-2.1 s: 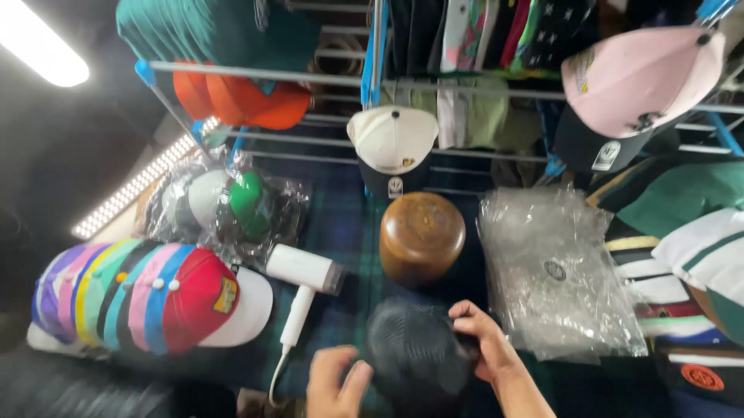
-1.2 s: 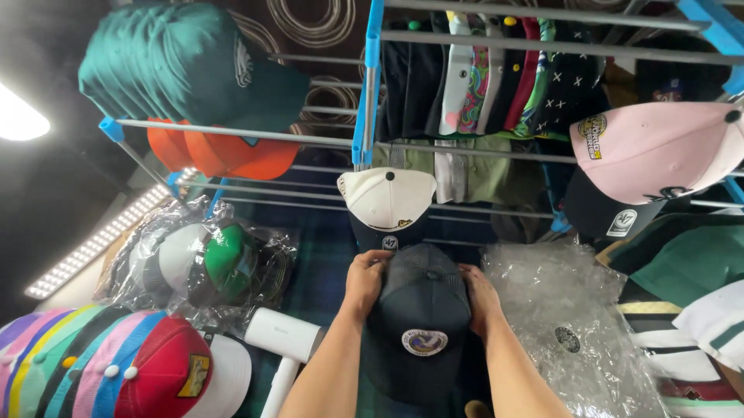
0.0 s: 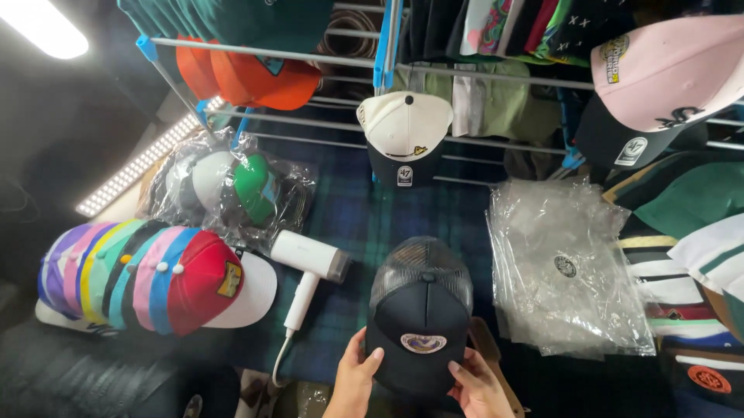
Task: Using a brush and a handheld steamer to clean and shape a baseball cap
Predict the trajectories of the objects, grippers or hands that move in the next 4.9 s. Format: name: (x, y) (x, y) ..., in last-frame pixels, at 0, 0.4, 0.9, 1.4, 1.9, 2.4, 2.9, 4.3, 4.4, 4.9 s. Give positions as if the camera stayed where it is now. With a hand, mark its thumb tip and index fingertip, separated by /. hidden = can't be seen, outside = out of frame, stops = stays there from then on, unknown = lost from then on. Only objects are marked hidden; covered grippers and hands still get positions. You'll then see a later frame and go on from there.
black mesh-back baseball cap: (420, 311) (420, 312) (420, 294) stops
wooden bristle brush: (486, 348) (486, 348) (488, 351) (491, 354) (457, 258) (473, 265) (431, 293) (458, 301) (476, 311) (468, 314)
left hand: (380, 349)/(370, 329) (380, 348)/(376, 345) (400, 349)/(376, 311) (438, 355)/(441, 325) stops
right hand: (451, 360)/(452, 349) (460, 353)/(461, 342) (482, 300)/(470, 290) (501, 387)/(511, 384) (483, 305)/(469, 278) (494, 282)/(489, 270) (472, 323)/(461, 293) (481, 342)/(483, 319) (485, 353)/(489, 333) (486, 363)/(488, 336)

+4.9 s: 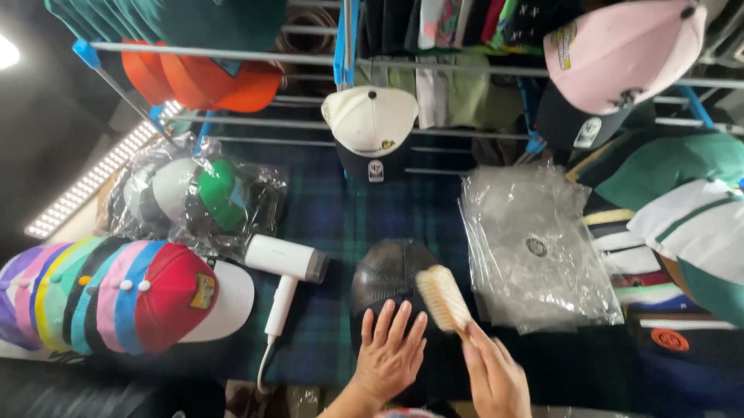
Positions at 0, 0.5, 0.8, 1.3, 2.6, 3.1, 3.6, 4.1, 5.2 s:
wooden bristle brush: (446, 303) (471, 294) (379, 264) (421, 244) (367, 288) (334, 310) (340, 330) (393, 287) (353, 254)
left hand: (423, 341)/(425, 318) (430, 355)/(414, 315) (382, 303)/(378, 273) (387, 258)/(397, 237) (352, 328)/(338, 299) (333, 339)/(325, 317) (332, 354)/(327, 338) (371, 327)/(369, 298) (325, 272)/(335, 264)
right hand: (467, 350)/(467, 323) (467, 334)/(471, 325) (409, 339)/(411, 315) (404, 337)/(400, 323) (407, 336)/(402, 322) (408, 334)/(403, 321) (409, 335)/(403, 322) (405, 336)/(403, 323) (411, 338)/(403, 323)

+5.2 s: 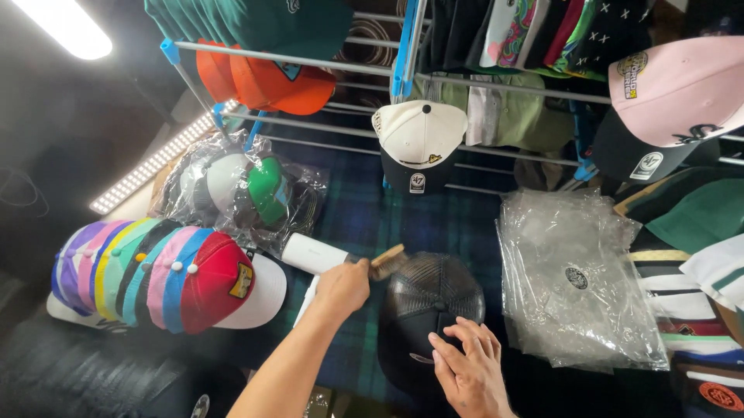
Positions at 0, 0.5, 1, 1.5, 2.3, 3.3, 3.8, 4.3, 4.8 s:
wooden bristle brush: (385, 262) (396, 244) (413, 318) (469, 252) (494, 329) (440, 384) (450, 375) (456, 374) (467, 376)
left hand: (356, 278)/(365, 271) (378, 261)/(375, 265) (434, 371)/(434, 368) (392, 367)/(375, 346) (394, 365)/(385, 351) (374, 358)/(378, 370) (382, 363)/(380, 371) stops
right hand: (438, 354)/(431, 337) (434, 351)/(430, 336) (437, 351)/(434, 318) (484, 275)/(479, 259) (503, 364)/(503, 350) (456, 409)/(474, 409) (468, 409)/(476, 404) (476, 402)/(493, 399) (489, 395)/(501, 395)

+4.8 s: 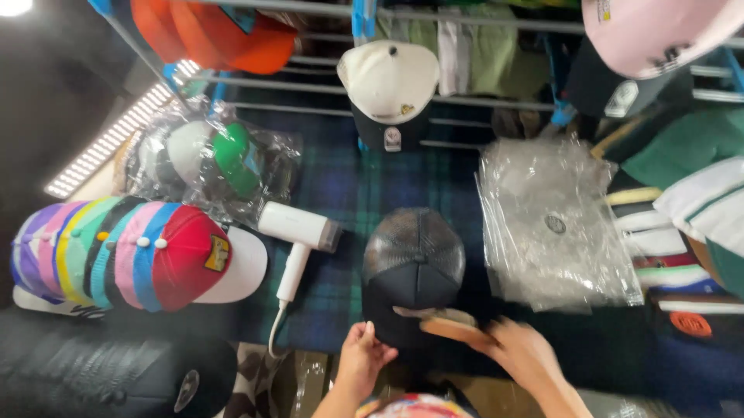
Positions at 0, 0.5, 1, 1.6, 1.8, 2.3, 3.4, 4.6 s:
wooden bristle brush: (453, 329) (485, 261) (467, 295) (436, 336) (396, 317) (394, 322) (344, 284) (444, 247)
left hand: (371, 322)/(371, 331) (379, 325)/(373, 337) (378, 324)/(372, 334) (420, 354)/(427, 351) (415, 330)/(415, 334) (377, 335)/(358, 337) (334, 287)/(333, 307) (422, 240)/(427, 226)
right hand: (475, 344)/(487, 343) (475, 298)/(501, 320) (472, 323)/(460, 341) (443, 365)/(445, 354) (435, 351)/(453, 358) (426, 243)/(423, 223) (435, 243)/(430, 225) (414, 298)/(416, 274)

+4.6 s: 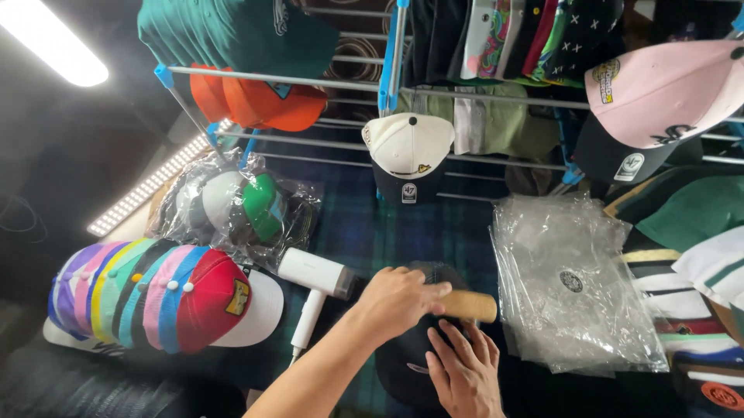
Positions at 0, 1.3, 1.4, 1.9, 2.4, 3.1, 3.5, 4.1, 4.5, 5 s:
black mesh-back baseball cap: (416, 339) (416, 339) (416, 339) (416, 339) (416, 339) (416, 339) (416, 339) (428, 335) (425, 333) (430, 326)
wooden bristle brush: (460, 305) (391, 269) (401, 247) (453, 287) (372, 302) (363, 355) (386, 331) (404, 315) (468, 298) (399, 378)
left hand: (438, 297)/(443, 283) (372, 268)/(374, 271) (379, 275)/(384, 263) (421, 302)/(423, 275) (374, 342)/(363, 318) (359, 376)/(362, 375) (418, 369)/(411, 369) (395, 381)/(374, 354) (386, 378)/(384, 368) (359, 367)/(379, 376)
right hand: (430, 356)/(432, 331) (432, 356)/(431, 332) (433, 357)/(432, 333) (435, 358)/(433, 333) (435, 360)/(433, 333) (437, 365)/(437, 339) (421, 386)/(404, 344) (445, 327)/(435, 305) (482, 336)/(486, 316) (422, 406)/(427, 393)

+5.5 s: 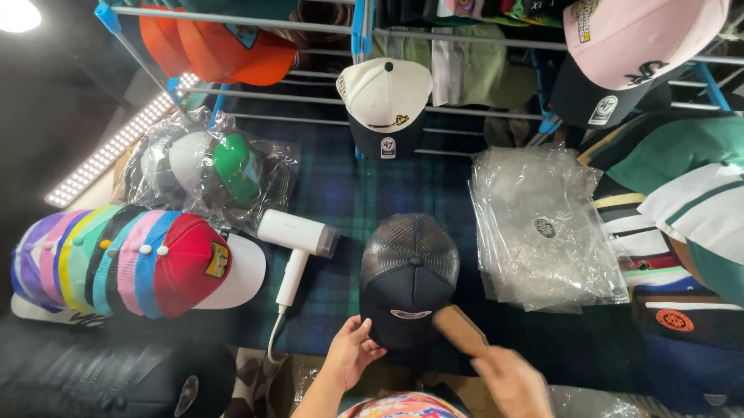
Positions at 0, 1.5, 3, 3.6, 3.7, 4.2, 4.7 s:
wooden bristle brush: (463, 332) (478, 297) (487, 307) stops
white handheld steamer: (298, 240) (299, 228) (404, 204) (446, 179) stops
left hand: (369, 317)/(366, 320) (308, 256)/(303, 257) (366, 228)/(369, 210) (412, 190)/(411, 189) (419, 180)/(415, 174) (413, 185)/(409, 184) (416, 187)/(414, 186)
right hand: (477, 361)/(479, 351) (467, 336)/(471, 315) (396, 303)/(391, 287) stops

